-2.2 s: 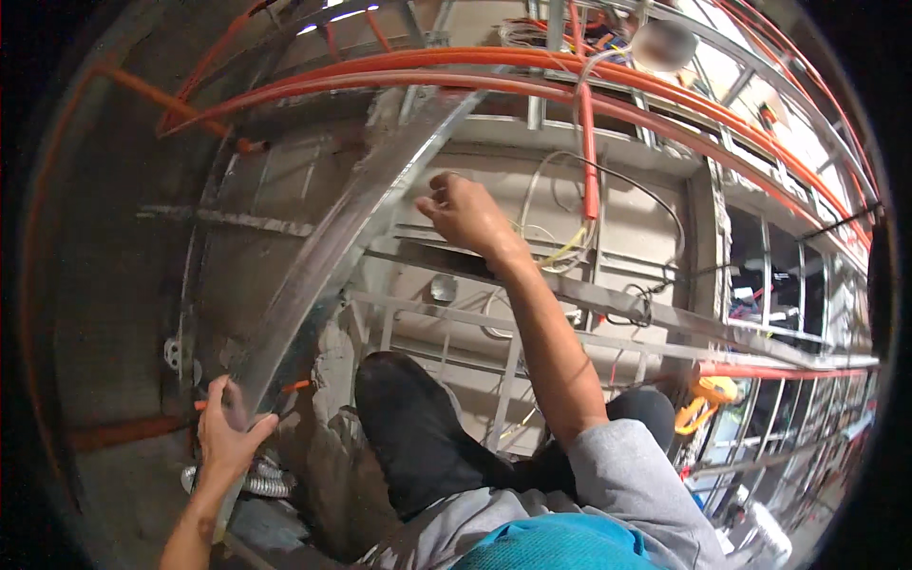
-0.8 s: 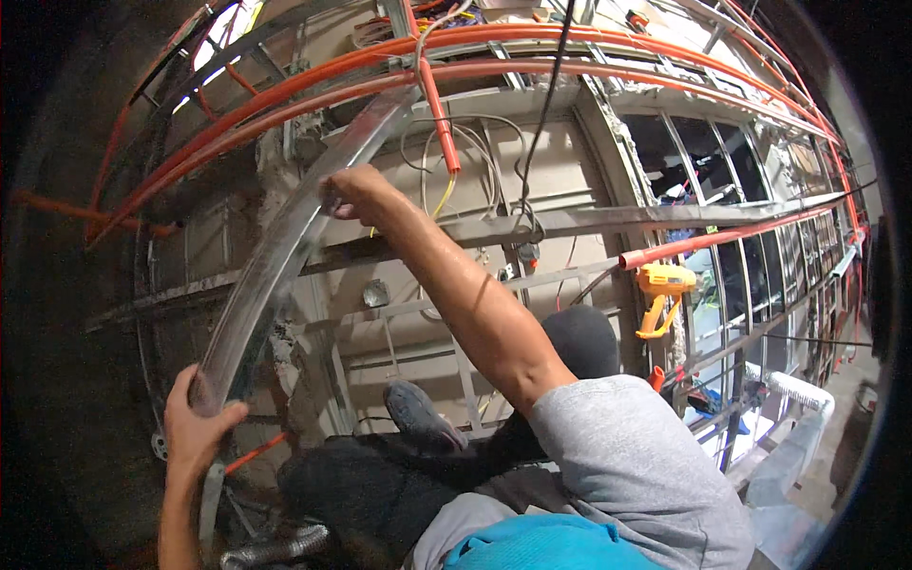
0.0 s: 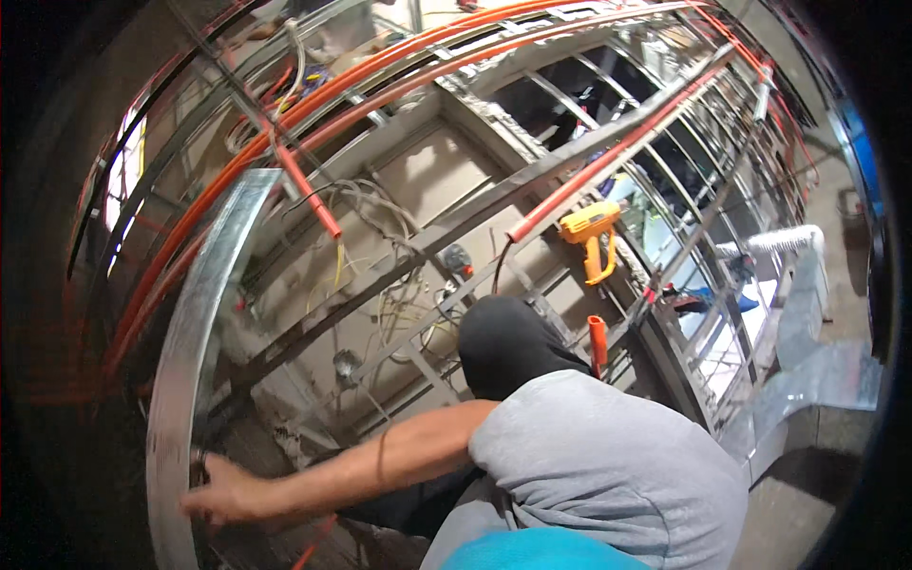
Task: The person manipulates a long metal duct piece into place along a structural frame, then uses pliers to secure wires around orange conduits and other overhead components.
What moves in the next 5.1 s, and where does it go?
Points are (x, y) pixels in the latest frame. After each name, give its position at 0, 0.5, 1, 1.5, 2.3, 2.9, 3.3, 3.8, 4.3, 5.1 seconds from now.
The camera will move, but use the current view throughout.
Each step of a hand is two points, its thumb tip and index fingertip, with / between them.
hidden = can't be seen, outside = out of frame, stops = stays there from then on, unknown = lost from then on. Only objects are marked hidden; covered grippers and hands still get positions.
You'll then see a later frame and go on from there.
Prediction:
long metal duct: (178, 385) (127, 387) (237, 314) (462, 308) (396, 122) (478, 33) outside (755, 97) (725, 152) (646, 131)
left hand: outside/(182, 561) (270, 526)/(231, 520) (312, 521)/(278, 525) (289, 513)/(261, 513) (369, 405)/(305, 317) (537, 64)/(440, 5) (623, 34)/outside (727, 113)/(711, 76) (692, 139)/(697, 124) (642, 129)/(645, 116)
right hand: (185, 500)/(183, 468) (245, 555)/(204, 515) (274, 539)/(253, 525) (337, 537)/(309, 525) (545, 93)/(523, 104) (582, 55)/(569, 60) (598, 54)/(584, 62) (743, 154)/(720, 141) unknown

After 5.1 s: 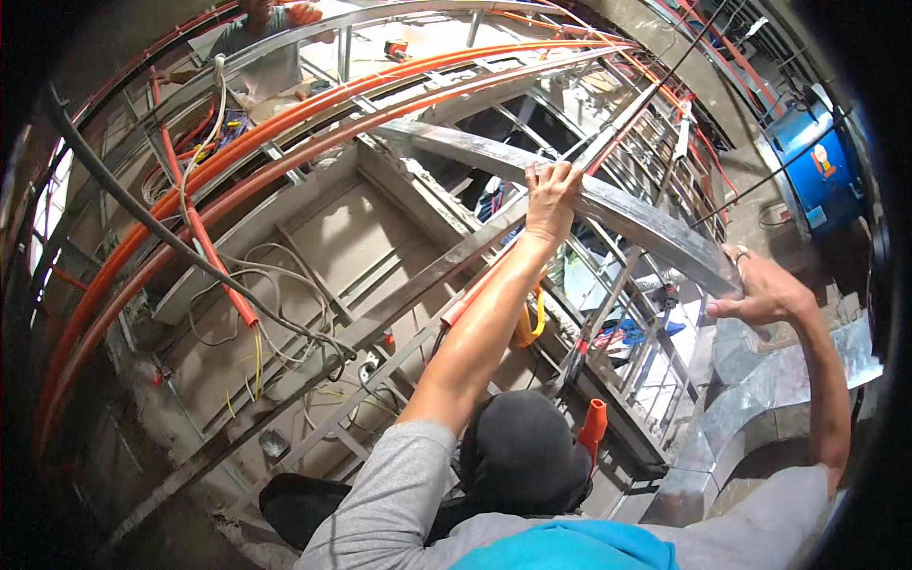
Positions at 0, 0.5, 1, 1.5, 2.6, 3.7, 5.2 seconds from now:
long metal duct: (584, 192) (560, 188) (553, 180) (565, 194) (525, 160) (534, 168) (506, 142)
left hand: (577, 188)/(581, 175) (561, 196)/(569, 176) (556, 216)/(535, 163) (542, 166)/(528, 173) (536, 172)/(525, 169) (544, 162)/(530, 164) (514, 140)/(502, 147)
right hand: (718, 313)/(732, 252) (684, 323)/(703, 272) (672, 331)/(695, 283) (669, 323)/(689, 279) (634, 329)/(658, 288) (633, 322)/(655, 279) (612, 288)/(631, 245)

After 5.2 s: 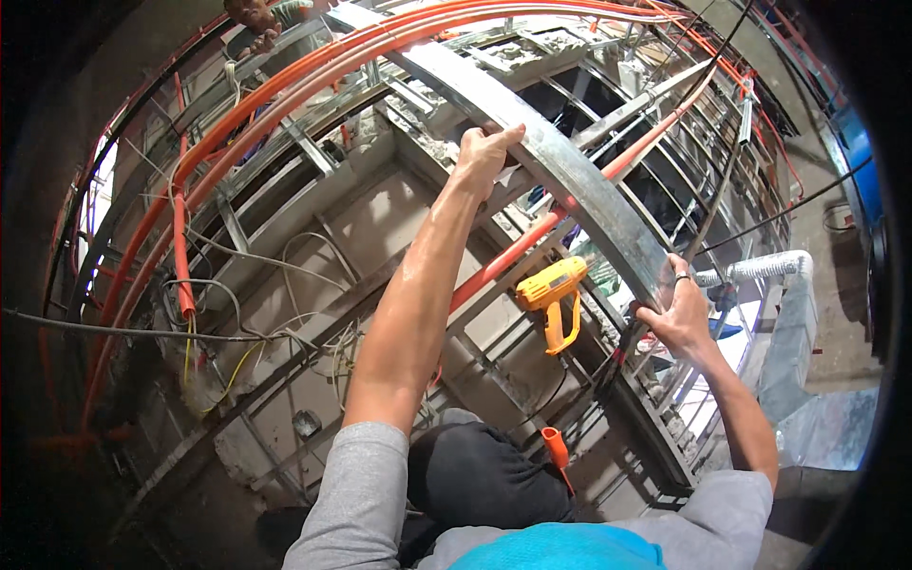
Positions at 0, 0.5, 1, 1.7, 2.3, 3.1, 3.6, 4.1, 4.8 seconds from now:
long metal duct: (520, 131) (530, 135) (538, 142) (560, 156) (522, 121) (520, 120) (509, 103) (507, 97) (475, 136)
left hand: (529, 129)/(519, 136) (530, 126)/(517, 131) (337, 104)/(321, 92) (272, 110)/(266, 84) (310, 111)/(276, 75) (317, 110)/(298, 81) (323, 112)/(302, 83) (328, 108)/(303, 82) (391, 165)/(358, 127)
right hand: (644, 309)/(674, 256) (645, 306)/(675, 253) (645, 304)/(672, 257) (648, 251)/(663, 296) (646, 248)/(663, 298) (641, 236)/(659, 289) (633, 220)/(653, 271) (598, 179)/(620, 233) (605, 172)/(604, 207)

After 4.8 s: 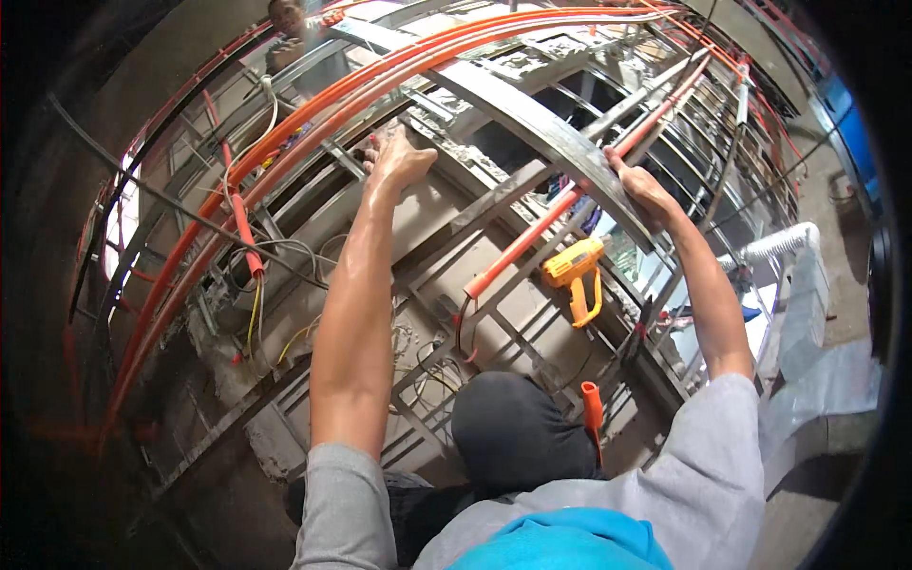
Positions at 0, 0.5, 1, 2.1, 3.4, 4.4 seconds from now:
long metal duct: (516, 114) (523, 125) (489, 124) stops
dark tie wire: (285, 242) (285, 242) (285, 242) (287, 236) (262, 253) (281, 241)
left hand: (440, 155)/(408, 125) (461, 352)/(473, 300) (205, 286)/(216, 284) (279, 250)/(279, 242) (258, 259)/(245, 291) (240, 271)/(254, 286)
right hand: (616, 155)/(619, 189) (624, 155)/(606, 176) (620, 145)/(623, 137) (342, 218)/(337, 219) (272, 241)/(278, 245) (270, 242)/(278, 224)

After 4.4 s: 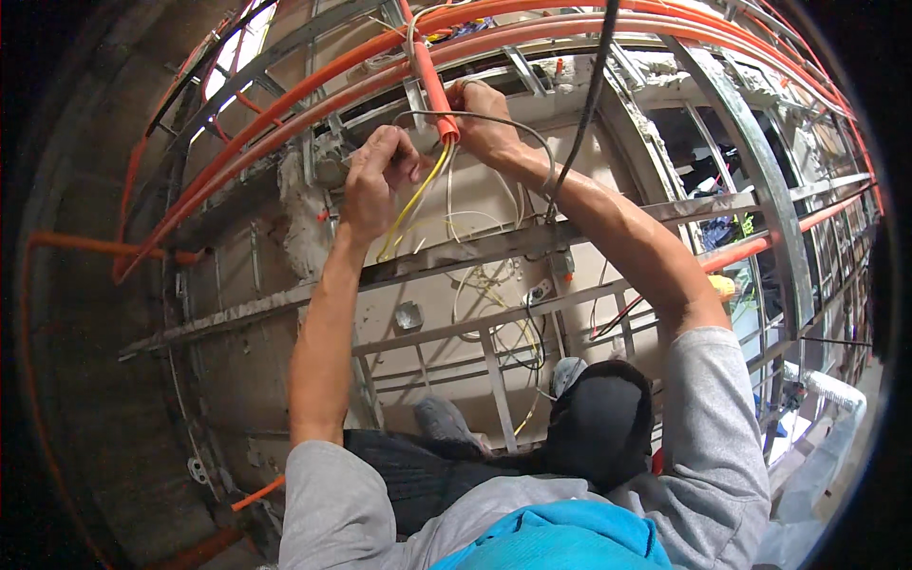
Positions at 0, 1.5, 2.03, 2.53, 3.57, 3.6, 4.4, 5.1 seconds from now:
dark tie wire: (477, 115) (443, 115) (511, 49) (508, 64) (488, 75) (489, 75) (489, 78) (497, 82)
orange conduit with protruding wires: (435, 94) (435, 94) (435, 94) (426, 68) (431, 81) (431, 81) (430, 81) (431, 65)
left hand: (396, 129)/(406, 154) (377, 152)/(393, 159) (456, 26)/(465, 42) (467, 113)/(418, 72) (467, 129)/(440, 119) (467, 129)/(440, 118) (464, 128)/(442, 123) (444, 105)/(451, 113)
right hand: (434, 113)/(449, 97) (466, 125)/(478, 133) (556, 98)/(550, 106) (544, 95)/(544, 103) (527, 97)/(533, 105) (528, 97)/(533, 105) (524, 95)/(529, 104) (756, 363)/(764, 352)

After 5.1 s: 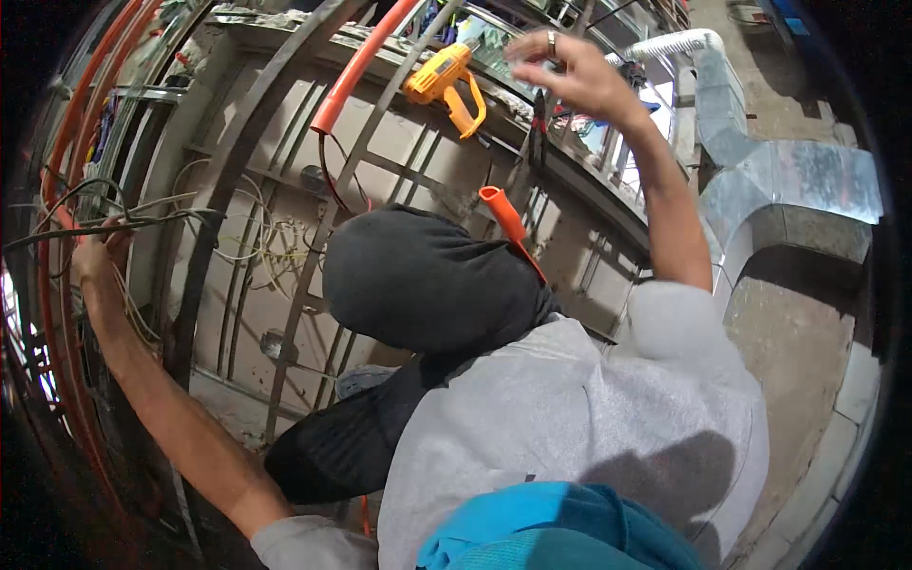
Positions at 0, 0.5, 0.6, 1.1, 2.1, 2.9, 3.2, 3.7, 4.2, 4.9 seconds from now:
red and black pliers: (537, 135) (540, 134) (566, 136) (552, 129) (80, 119) (79, 144) (98, 117) (95, 173) (146, 149) (111, 165)
orange conduit with protruding wires: (64, 218) (68, 232) (83, 209) (61, 257) (53, 254) (55, 251) (54, 243) (50, 257) stops
right hand: (520, 75)/(521, 60) (526, 145)/(535, 127) (532, 141)/(544, 123) (550, 120)/(549, 130) (94, 111)/(121, 101) (99, 130)/(110, 120) (107, 111)/(116, 98) (113, 158)/(129, 140) (166, 133)/(180, 125) (121, 160)/(139, 151)

